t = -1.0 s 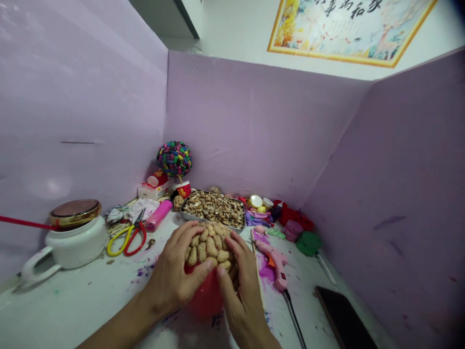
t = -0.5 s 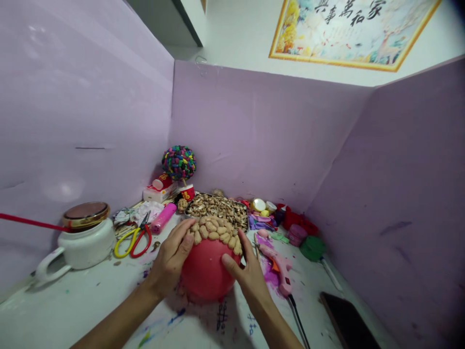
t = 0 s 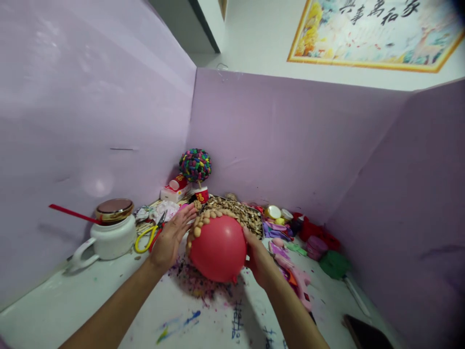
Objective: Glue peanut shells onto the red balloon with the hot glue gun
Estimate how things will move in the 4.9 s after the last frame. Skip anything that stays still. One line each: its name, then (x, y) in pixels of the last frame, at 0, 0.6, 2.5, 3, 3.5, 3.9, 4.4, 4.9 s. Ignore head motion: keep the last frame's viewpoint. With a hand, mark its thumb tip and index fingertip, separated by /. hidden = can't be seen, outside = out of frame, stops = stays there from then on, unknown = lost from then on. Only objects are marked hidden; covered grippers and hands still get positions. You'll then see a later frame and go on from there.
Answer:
red balloon partly covered with peanut shells: (217, 245) (211, 235) (199, 234) (198, 231) stops
left hand: (183, 211)/(194, 204) (193, 217)/(194, 208) (178, 214)/(173, 235) (175, 212)/(172, 211) (229, 270)/(236, 267) (233, 272)/(240, 268) (241, 269)/(245, 275) (239, 271)/(245, 274)
right hand: (244, 227)/(235, 228) (239, 237)/(235, 232) (210, 246)/(202, 205) (216, 229)/(208, 212) (241, 236)/(231, 225) (244, 270)/(237, 271) (248, 269)/(246, 268) (240, 272)/(244, 274)

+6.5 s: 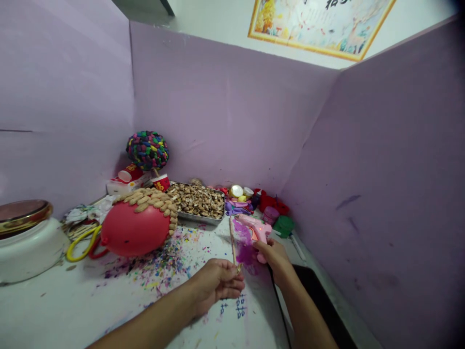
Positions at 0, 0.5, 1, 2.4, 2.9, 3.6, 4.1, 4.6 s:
pink hot glue gun: (259, 232) (238, 248) (239, 246) (227, 256) stops
single peanut shell: (240, 268) (215, 279) (197, 251) (193, 245) stops
left hand: (241, 269)/(239, 274) (215, 280)/(213, 288) (197, 257)/(196, 260) (191, 252)/(191, 254) stops
right hand: (254, 243)/(255, 249) (214, 270)/(219, 273) (227, 258)/(233, 249) (231, 266)/(223, 285) stops

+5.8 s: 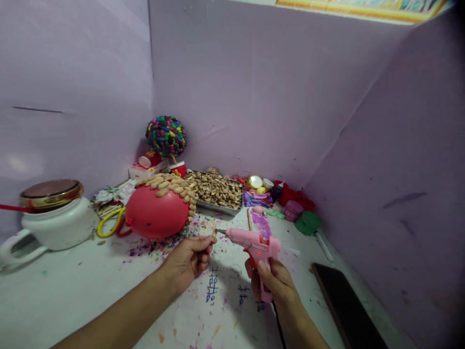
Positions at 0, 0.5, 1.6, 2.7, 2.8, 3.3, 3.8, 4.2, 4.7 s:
left hand: (211, 240)/(212, 241) (212, 240)/(212, 243) (212, 238)/(212, 240) (213, 238)/(208, 239) (212, 236)/(206, 237) stops
right hand: (257, 259)/(249, 277) (257, 259)/(252, 277) (255, 262)/(250, 282) (257, 263)/(252, 286) (258, 263)/(253, 286) (256, 264)/(252, 289) (255, 264)/(254, 287) stops

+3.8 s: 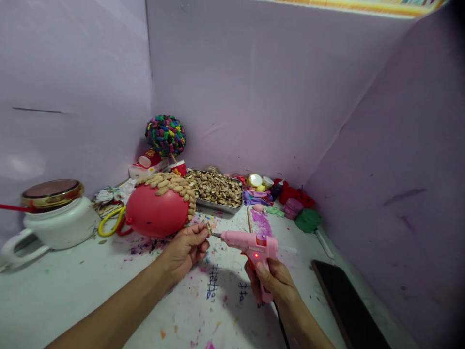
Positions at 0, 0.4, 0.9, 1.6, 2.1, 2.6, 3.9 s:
pink hot glue gun: (256, 248) (257, 247) (260, 247) (260, 246) (271, 240) (273, 235) (271, 240)
single peanut shell: (209, 228) (209, 228) (210, 228) (212, 231) (212, 231) (209, 228) (112, 175)
left hand: (211, 232)/(206, 232) (212, 233)/(205, 233) (212, 234)/(206, 233) (215, 237)/(210, 238) (215, 236)/(208, 238) (212, 234)/(205, 235) (114, 182)/(111, 179)
right hand: (255, 260)/(253, 283) (255, 260)/(253, 282) (258, 259)/(253, 281) (257, 260)/(254, 278) (260, 250)/(254, 254) (273, 246)/(272, 250) (192, 200)/(187, 204)

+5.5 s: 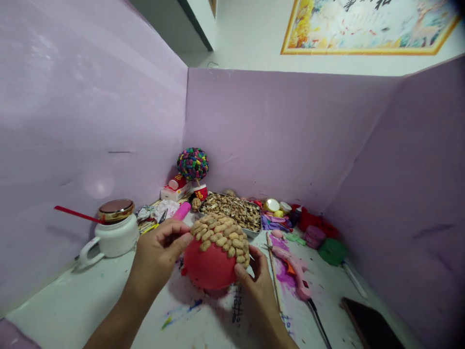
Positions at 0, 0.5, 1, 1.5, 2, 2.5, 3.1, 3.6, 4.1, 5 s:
red balloon partly covered with peanut shells: (214, 252) (217, 253) (217, 252) (218, 252) (217, 253) (218, 252) (220, 251) (224, 254) stops
single peanut shell: (193, 232) (206, 255) (209, 253) (209, 252) (208, 255) (210, 251) (217, 247) (232, 252) (234, 255) (234, 255)
left hand: (194, 237)/(192, 233) (203, 264)/(207, 258) (205, 262)/(211, 254) (202, 257)/(209, 253) (198, 260)/(204, 257) (201, 255)/(206, 254) (205, 246)/(206, 252) (216, 262)/(215, 222) (218, 264)/(216, 226) unknown
right hand: (239, 264)/(247, 247) (236, 266)/(246, 248) (237, 265)/(247, 248) (237, 266)/(246, 249) (238, 266)/(247, 249) (238, 266)/(248, 248) (244, 262)/(249, 249) (253, 264)/(260, 253) (240, 266)/(240, 257) (241, 269)/(238, 260)

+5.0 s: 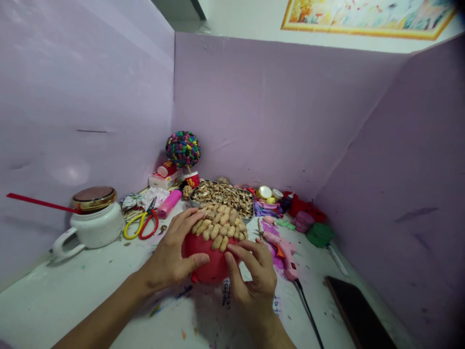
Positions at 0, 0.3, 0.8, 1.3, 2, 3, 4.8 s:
red balloon partly covered with peanut shells: (214, 243) (213, 243) (196, 228) (176, 221) (179, 222) (177, 219) (194, 217)
right hand: (232, 256)/(228, 248) (233, 252)/(228, 244) (228, 235)/(225, 220) (219, 229)/(213, 212) (212, 210)/(209, 202) (222, 210)/(222, 208) (216, 229)/(213, 219)

